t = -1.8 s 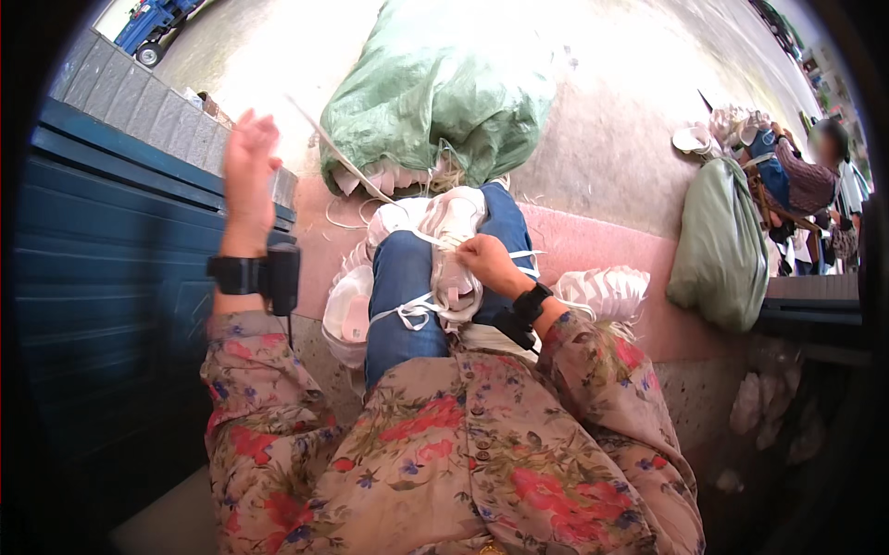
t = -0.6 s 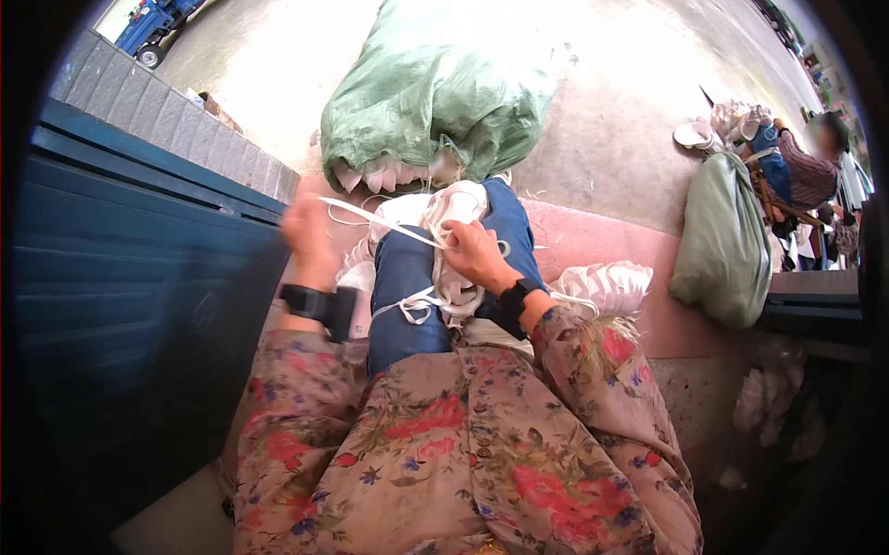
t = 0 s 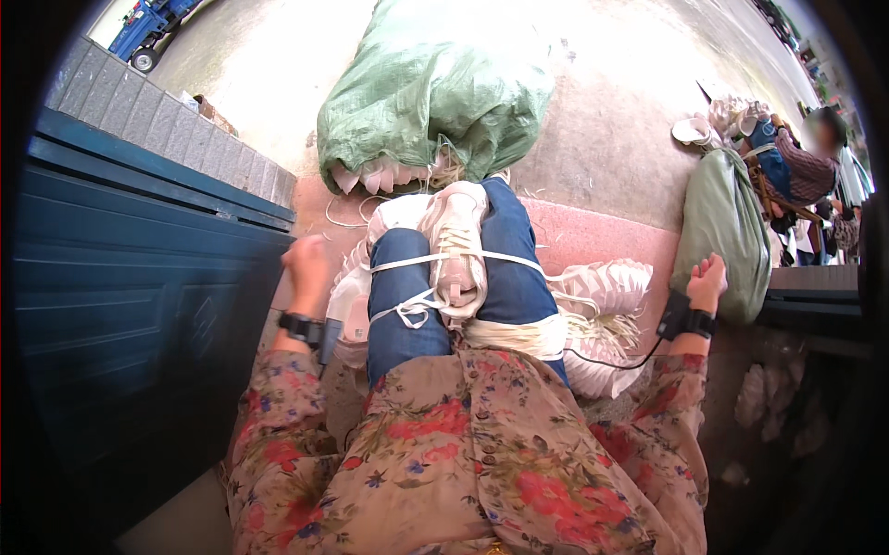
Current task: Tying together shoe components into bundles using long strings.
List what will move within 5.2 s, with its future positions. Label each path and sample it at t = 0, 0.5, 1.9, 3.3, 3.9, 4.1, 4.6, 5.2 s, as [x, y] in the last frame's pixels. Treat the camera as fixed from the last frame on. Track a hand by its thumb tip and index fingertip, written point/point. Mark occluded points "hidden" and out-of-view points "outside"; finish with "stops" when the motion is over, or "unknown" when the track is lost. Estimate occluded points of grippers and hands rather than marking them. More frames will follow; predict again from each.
white shoelace: [457, 254] [436, 249] [458, 250] [458, 244] [463, 243] [484, 253] [440, 247] [445, 249]
left hand: [318, 246]/[318, 240] [395, 237]/[396, 235] [428, 267]/[423, 271] [439, 265]/[431, 260] [444, 249]/[439, 249] [416, 256]/[413, 257] [422, 252]/[419, 251] [403, 240]/[402, 238]
right hand: [708, 248]/[709, 248] [487, 259]/[479, 241] [493, 269]/[493, 266] [495, 256]/[497, 254] [485, 251]/[482, 247] [700, 151]/[673, 157] [453, 263]/[452, 261] [509, 198]/[501, 208]

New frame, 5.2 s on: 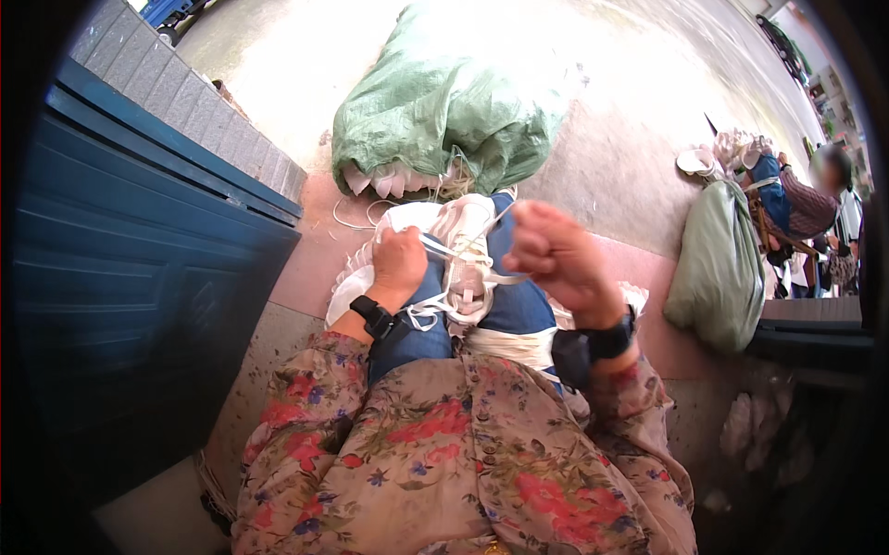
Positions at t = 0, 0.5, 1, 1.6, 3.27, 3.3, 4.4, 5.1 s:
white shoelace: [458, 254] [516, 250] [454, 255] [462, 259] [478, 253] [479, 251] [501, 250] [501, 250]
stack of white shoe uppers: [349, 296] [349, 296] [349, 296] [349, 296] [349, 296] [349, 296] [354, 317] [315, 367]
left hand: [415, 243]/[414, 242] [494, 272]/[500, 273] [373, 203]/[380, 214] [435, 269]/[432, 269] [477, 230]/[471, 233] [481, 222]/[475, 225] [353, 328]/[346, 333] [351, 359]/[314, 341]
right hand: [528, 208]/[520, 217] [585, 162]/[563, 169] [510, 273]/[503, 269] [492, 277]/[494, 278] [486, 237]/[488, 236] [486, 221]/[489, 220] [501, 258]/[499, 249] [320, 291]/[333, 314]

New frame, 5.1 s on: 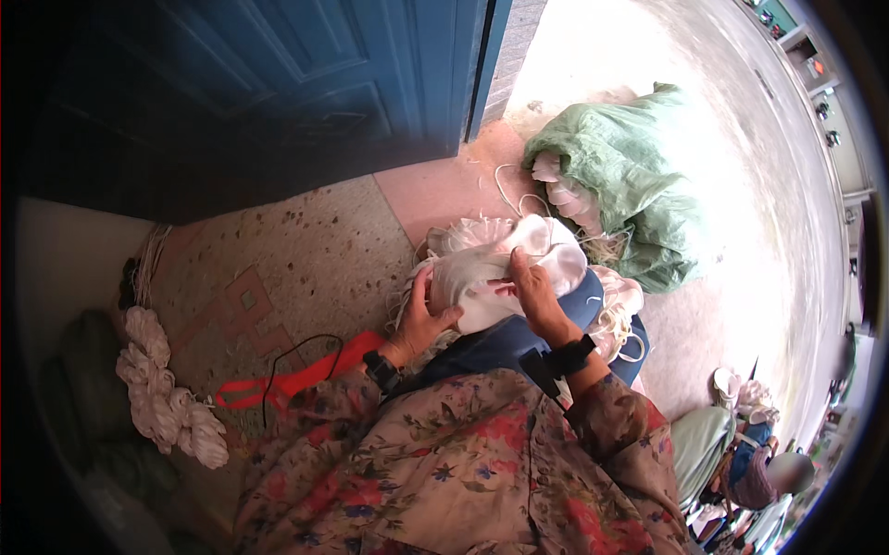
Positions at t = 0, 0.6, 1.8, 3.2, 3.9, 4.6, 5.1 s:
white and pink shoe upper: [479, 284] [613, 353] [641, 308] [609, 326] [624, 334] [606, 322] [616, 321]
stack of white shoe uppers: [433, 298] [479, 274] [512, 246] stops
left hand: [461, 316]/[433, 267] [502, 302]/[505, 293] [595, 328]/[598, 317] [581, 324]/[569, 316] [579, 345]/[573, 326] [575, 312]/[573, 299] [579, 336]/[583, 335]
right hand: [519, 249]/[493, 270] [654, 360]/[635, 371] [614, 352]/[600, 346] [591, 354]/[595, 351] [585, 380]/[590, 374] [580, 357]/[580, 352] [582, 357]/[585, 362]

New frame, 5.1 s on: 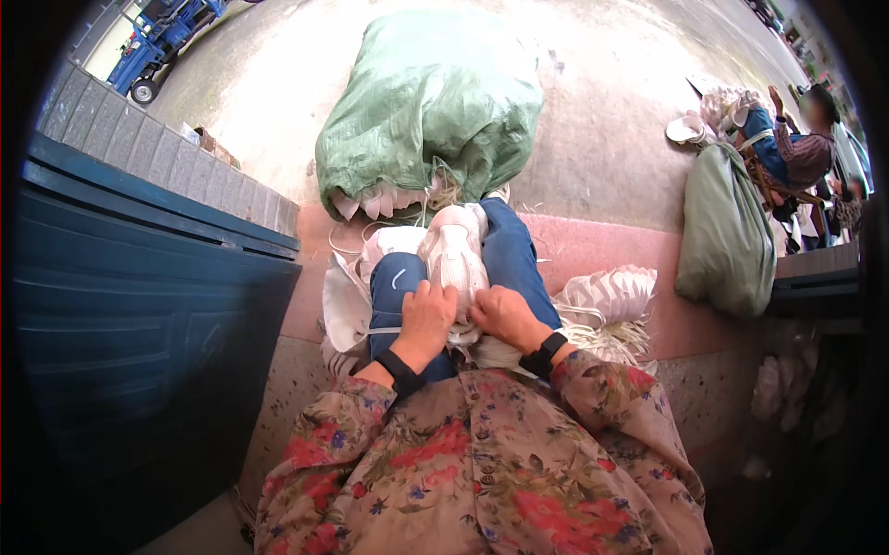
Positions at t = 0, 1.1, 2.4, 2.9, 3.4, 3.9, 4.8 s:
white and pink shoe upper: [454, 264] [456, 269] [458, 278] stops
white shoelace: hidden [507, 328] [455, 260] stops
left hand: [447, 305]/[448, 300] [497, 339]/[497, 332] [450, 264]/[440, 261] [451, 260]/[443, 259] [452, 260]/[447, 261] [446, 256]/[441, 255] [117, 355]/[118, 346]
right hand: [476, 310]/[486, 309] [522, 326]/[517, 322] [469, 256]/[473, 262] [468, 257]/[472, 260] [459, 255]/[464, 258] [453, 256]/[447, 250] [750, 277]/[750, 276]

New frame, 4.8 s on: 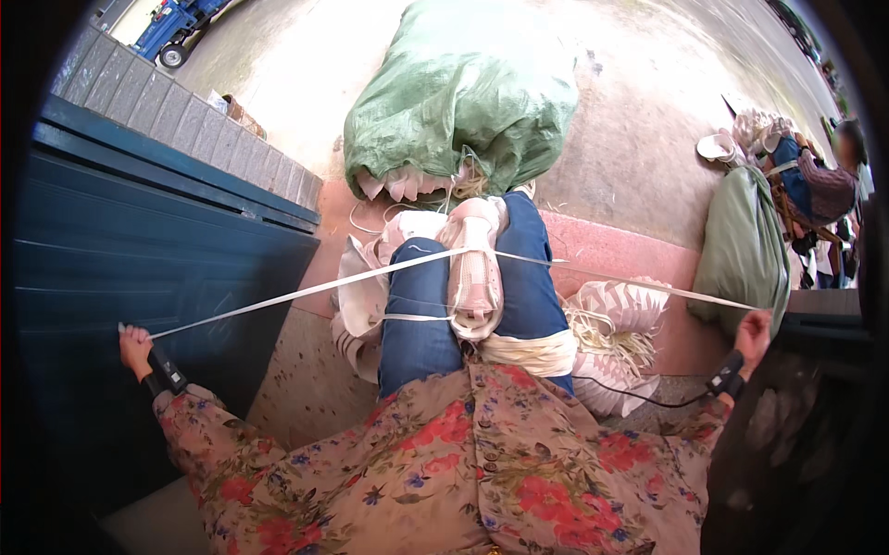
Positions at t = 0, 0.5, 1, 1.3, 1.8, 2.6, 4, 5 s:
white shoelace: [469, 250] [488, 253] [474, 254] [474, 253] [501, 237] [505, 239] [503, 221] [486, 248]
left hand: [145, 312]/[147, 303] [446, 256]/[450, 253] [449, 254]/[449, 255] [451, 255]/[450, 255] [461, 255]/[457, 256] [456, 268]/[460, 261] [463, 267]/[464, 260] [473, 277]/[472, 274]
right hand: [771, 311]/[771, 310] [513, 270]/[509, 268] [498, 258]/[497, 259] [497, 261]/[497, 262] [497, 258]/[501, 257] [495, 267]/[490, 260] [474, 270]/[478, 269] [481, 267]/[475, 265]

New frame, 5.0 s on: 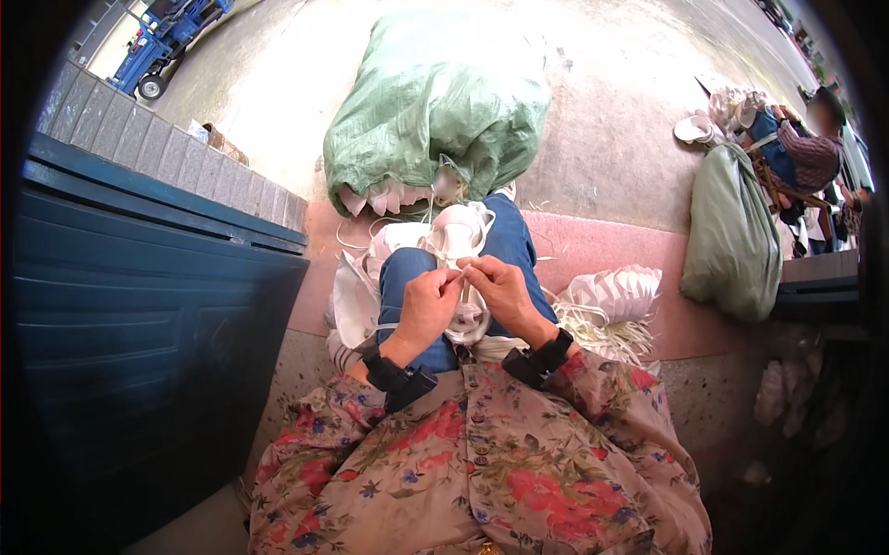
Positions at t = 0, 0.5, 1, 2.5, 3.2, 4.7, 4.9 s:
white and pink shoe upper: [461, 264] [461, 264] [464, 277] [463, 276] [457, 271] [452, 289] [452, 289]
white shoelace: [469, 250] [532, 221] [632, 176] [466, 256] [492, 266] [477, 213] [448, 270]
left hand: [459, 280]/[457, 278] [405, 239]/[405, 232] [466, 249]/[474, 240] [444, 247]/[438, 253] [448, 254]/[449, 259] [361, 186]/[358, 205] [139, 291]/[145, 301]

